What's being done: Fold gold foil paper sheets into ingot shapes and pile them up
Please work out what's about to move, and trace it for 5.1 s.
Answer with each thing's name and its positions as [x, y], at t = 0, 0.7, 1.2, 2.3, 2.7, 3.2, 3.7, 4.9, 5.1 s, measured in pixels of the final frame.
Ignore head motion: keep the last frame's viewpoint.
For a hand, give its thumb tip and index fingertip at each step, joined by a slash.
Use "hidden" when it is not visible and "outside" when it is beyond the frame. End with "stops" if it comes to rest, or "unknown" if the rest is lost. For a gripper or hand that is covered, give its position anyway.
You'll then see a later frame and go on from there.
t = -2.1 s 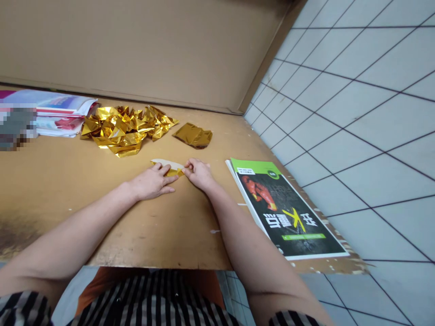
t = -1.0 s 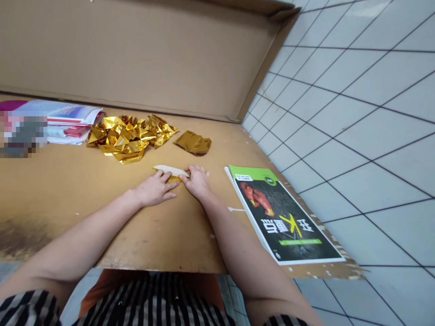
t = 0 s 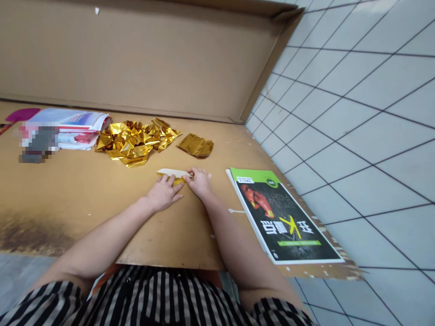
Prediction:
left hand: [182, 195]/[182, 183] [181, 195]/[182, 183] [181, 195]/[182, 183] [181, 195]/[182, 183] [181, 194]/[182, 183] [180, 194]/[182, 183] [169, 181]/[173, 175] [162, 179]/[168, 176] [162, 178]/[167, 177]
right hand: [185, 176]/[185, 174] [183, 174]/[185, 173] [187, 175]/[186, 174] [183, 176]/[185, 173] [186, 173]/[185, 173] [185, 175]/[184, 173] [180, 174]/[183, 172] [165, 190]/[164, 178] [164, 190]/[163, 179]

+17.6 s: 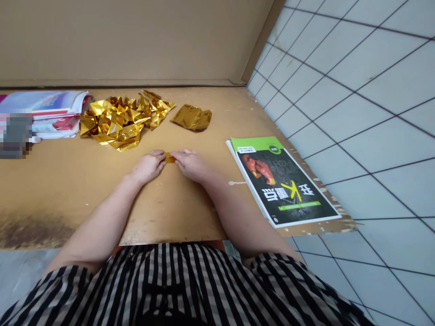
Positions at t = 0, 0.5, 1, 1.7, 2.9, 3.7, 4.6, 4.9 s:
left hand: [164, 162]/[166, 161] [162, 159]/[163, 161] [161, 156]/[159, 160] [160, 156]/[166, 159] [164, 158]/[172, 156] [158, 157]/[163, 158] [158, 148]/[155, 155] [159, 153]/[156, 155]
right hand: [176, 160]/[166, 156] [184, 155]/[177, 156] [184, 154]/[179, 156] [169, 164]/[168, 153] [172, 161]/[172, 154] [184, 157]/[183, 160] [184, 150]/[185, 153] [182, 152]/[185, 152]

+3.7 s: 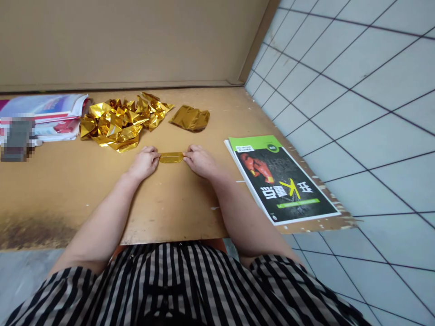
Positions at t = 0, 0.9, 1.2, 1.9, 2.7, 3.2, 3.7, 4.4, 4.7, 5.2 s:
left hand: [157, 157]/[162, 158] [156, 149]/[154, 155] [158, 153]/[155, 156] [155, 157]/[154, 158] [156, 158]/[153, 159] [157, 156]/[155, 157] [156, 156]/[154, 157] [156, 154]/[155, 155] [160, 157]/[157, 158] [163, 160]/[160, 162]
right hand: [183, 157]/[182, 160] [183, 150]/[184, 153] [181, 152]/[184, 152] [183, 156]/[184, 155] [185, 157]/[185, 158] [186, 150]/[188, 152] [185, 150]/[183, 153] [181, 154]/[182, 157] [180, 155]/[181, 158] [173, 159]/[175, 162]

